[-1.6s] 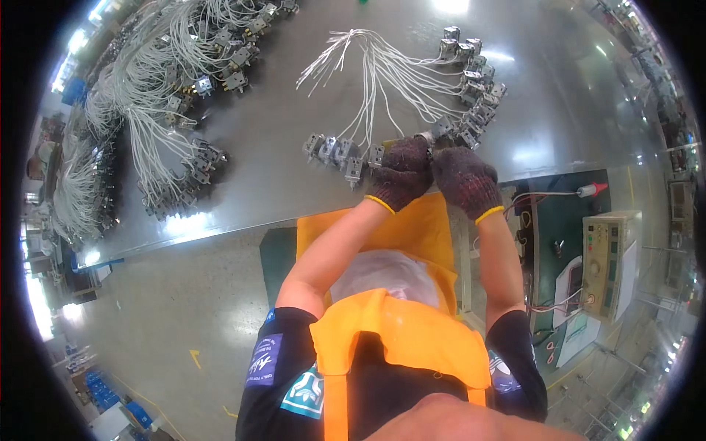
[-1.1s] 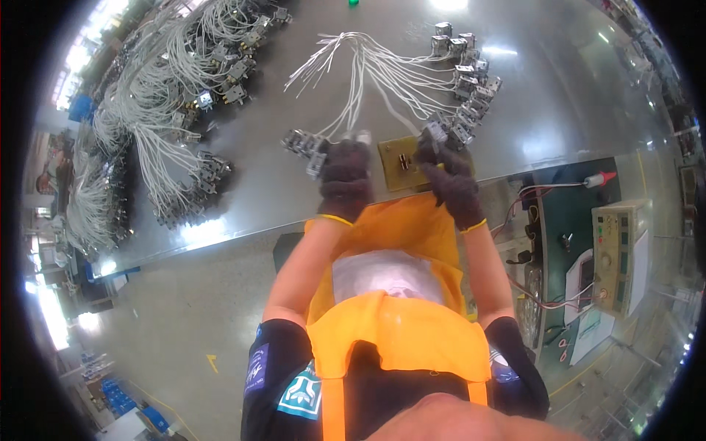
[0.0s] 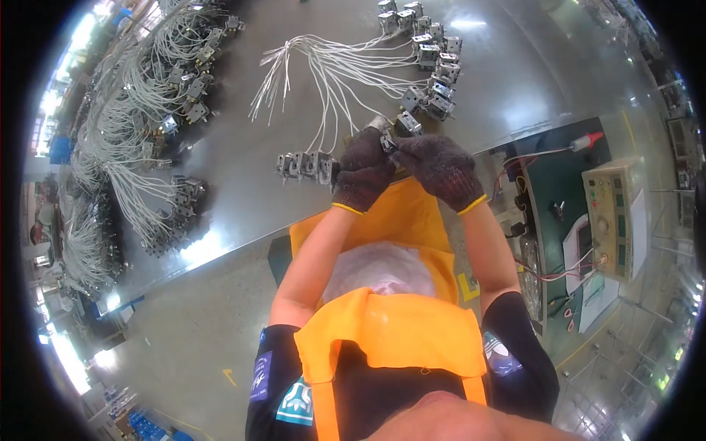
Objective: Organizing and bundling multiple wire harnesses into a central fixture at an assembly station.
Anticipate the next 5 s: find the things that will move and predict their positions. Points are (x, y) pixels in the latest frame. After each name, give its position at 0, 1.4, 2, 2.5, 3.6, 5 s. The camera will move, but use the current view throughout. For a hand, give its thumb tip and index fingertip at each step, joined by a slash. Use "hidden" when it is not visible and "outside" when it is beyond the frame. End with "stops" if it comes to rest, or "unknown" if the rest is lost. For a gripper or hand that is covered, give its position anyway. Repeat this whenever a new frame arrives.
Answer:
bundle of white wires with metal switches: (359, 86) (365, 74) (364, 72) (366, 74) (348, 66) (360, 76)
small yellow-handled screwdriver: hidden (406, 150) (418, 141) hidden (385, 182) hidden
left hand: (397, 152)/(384, 124) (381, 157)/(367, 127) (379, 152)/(358, 125) (395, 152)/(384, 131) (360, 156)/(340, 125) (390, 150)/(369, 124)
right hand: (395, 155)/(395, 142) (394, 155)/(386, 129) (422, 157)/(410, 134) (399, 161)/(399, 152) (389, 196)/(384, 181) (445, 201)/(442, 193)

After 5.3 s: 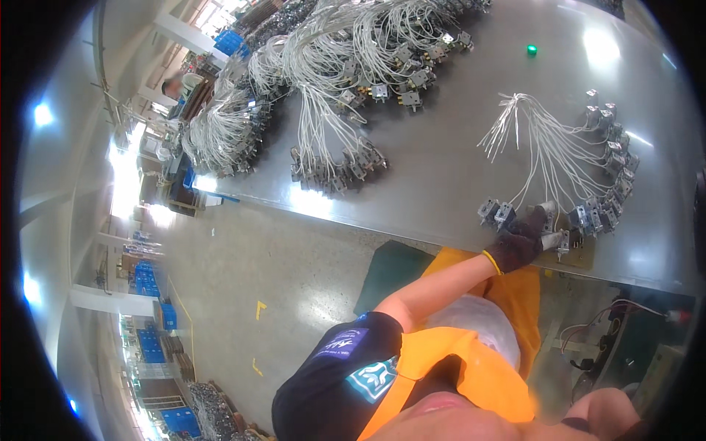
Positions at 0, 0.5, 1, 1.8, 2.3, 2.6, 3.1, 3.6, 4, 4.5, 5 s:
small yellow-handled screwdriver: hidden (598, 290) hidden hidden hidden (562, 253) (566, 253) (571, 253) hidden hidden hidden
left hand: (555, 237)/(551, 203) (559, 247)/(560, 228) (555, 254)/(559, 218) (561, 258)/(568, 231) (508, 225)/(514, 205) (551, 240)/(552, 216) (549, 244)/(555, 216) (556, 246)/(551, 211) (548, 248)/(549, 228) (559, 243)/(563, 229) (526, 236)/(528, 207)
right hand: (565, 289)/(564, 279) (599, 307)/(595, 291) (559, 258)/(561, 251) (558, 259)/(562, 249) (536, 253)/(540, 232) (549, 249)/(556, 231) (567, 250)/(569, 234) (567, 269)/(573, 249) (557, 255)/(560, 244) (559, 257)/(561, 257) (523, 267)/(525, 258)

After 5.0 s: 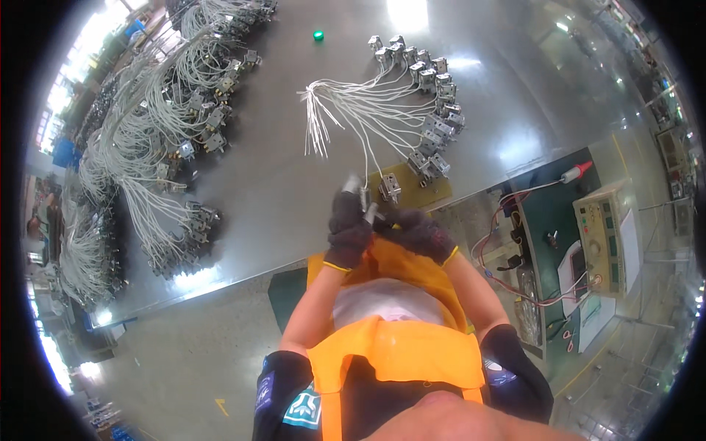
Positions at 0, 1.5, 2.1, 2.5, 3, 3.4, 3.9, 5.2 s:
bundle of white wires with metal switches: (381, 116) (401, 112) (383, 115) (360, 114) (344, 108) (353, 117) (351, 91) (342, 95)
left hand: (369, 205)/(355, 180) (404, 198)/(397, 188) (376, 97)/(340, 78) (341, 107)/(336, 105) (317, 83)/(333, 77) (352, 73)/(352, 71) (399, 83)/(386, 72) (388, 140)/(375, 116)
right hand: (383, 232)/(380, 223) (409, 209)/(407, 200) (538, 205)/(543, 204) (567, 213)/(572, 204) (549, 247)/(551, 239) (571, 232)/(570, 225) (440, 163)/(441, 146) (405, 155)/(424, 142)

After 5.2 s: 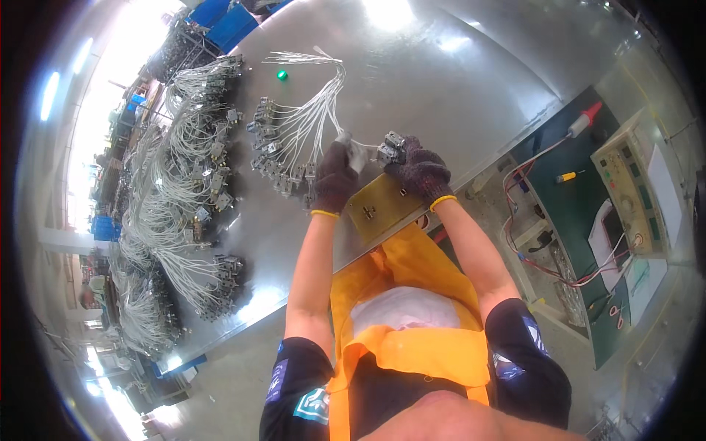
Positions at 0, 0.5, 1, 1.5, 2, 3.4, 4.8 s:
bundle of white wires with metal switches: (309, 127) (303, 141) (301, 147) (302, 150) (312, 154) (284, 178) (286, 170)
left hand: (365, 155)/(348, 135) (376, 177)/(354, 152) (374, 200)/(345, 164) (374, 208)/(362, 176) (394, 238)/(385, 212) (375, 227)/(354, 199) (383, 207)/(366, 198)
right hand: (388, 164)/(406, 143) (389, 168)/(393, 149) (381, 198)/(385, 183) (386, 222)/(375, 200) (352, 101)/(353, 84) (421, 240)/(416, 224) (388, 228)/(382, 222)

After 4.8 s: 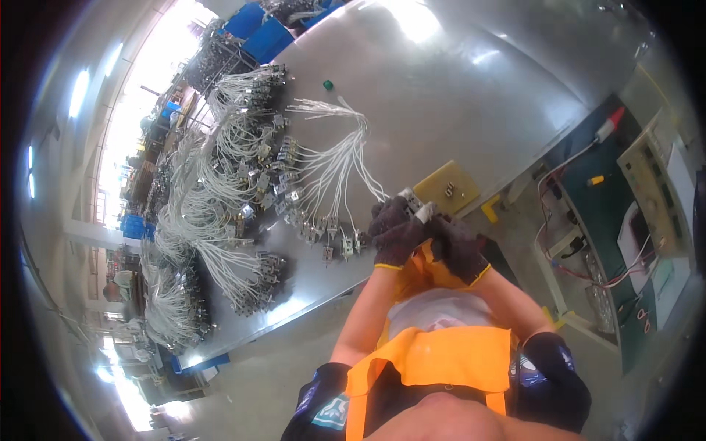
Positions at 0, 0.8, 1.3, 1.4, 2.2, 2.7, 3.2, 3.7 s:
black knob tool with metal shaft: hidden (451, 187) hidden hidden hidden (455, 181) (441, 228) hidden
left hand: (427, 208)/(411, 201) (421, 222)/(405, 199) (427, 217)/(409, 194) (427, 216)/(412, 195) (414, 230)/(397, 206) (416, 224)/(405, 204) (414, 223)/(402, 197) (431, 219)/(422, 198)
right hand: (431, 228)/(426, 223) (464, 186)/(457, 178) (427, 240)/(422, 229) (430, 232)/(425, 218) (432, 245)/(423, 235) (463, 187)/(457, 180) (445, 234)/(440, 225) (431, 232)/(419, 222)

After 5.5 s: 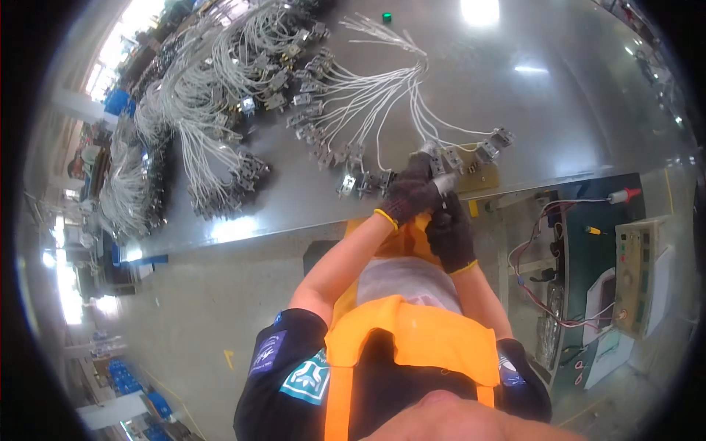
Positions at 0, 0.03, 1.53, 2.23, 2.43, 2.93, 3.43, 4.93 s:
bundle of white wires with metal switches: (381, 99) (380, 99) (365, 107) (360, 105) (363, 106) (380, 103) stops
black knob tool with metal shaft: (443, 206) (444, 211) hidden (377, 136) (431, 189) (447, 151) (484, 177) hidden
left hand: (448, 180)/(446, 156) (450, 186)/(445, 156) (400, 209)/(400, 188) (389, 202)/(395, 185) (423, 201)/(420, 173) (420, 192)/(414, 162) (424, 187)/(415, 159) (438, 173)/(428, 151)
right hand: (439, 208)/(437, 202) (440, 208)/(438, 202) (378, 148)/(372, 136) (385, 138)/(380, 132) (434, 191)/(426, 186) (462, 159)/(457, 151) (494, 181)/(483, 176) (442, 199)/(435, 189)

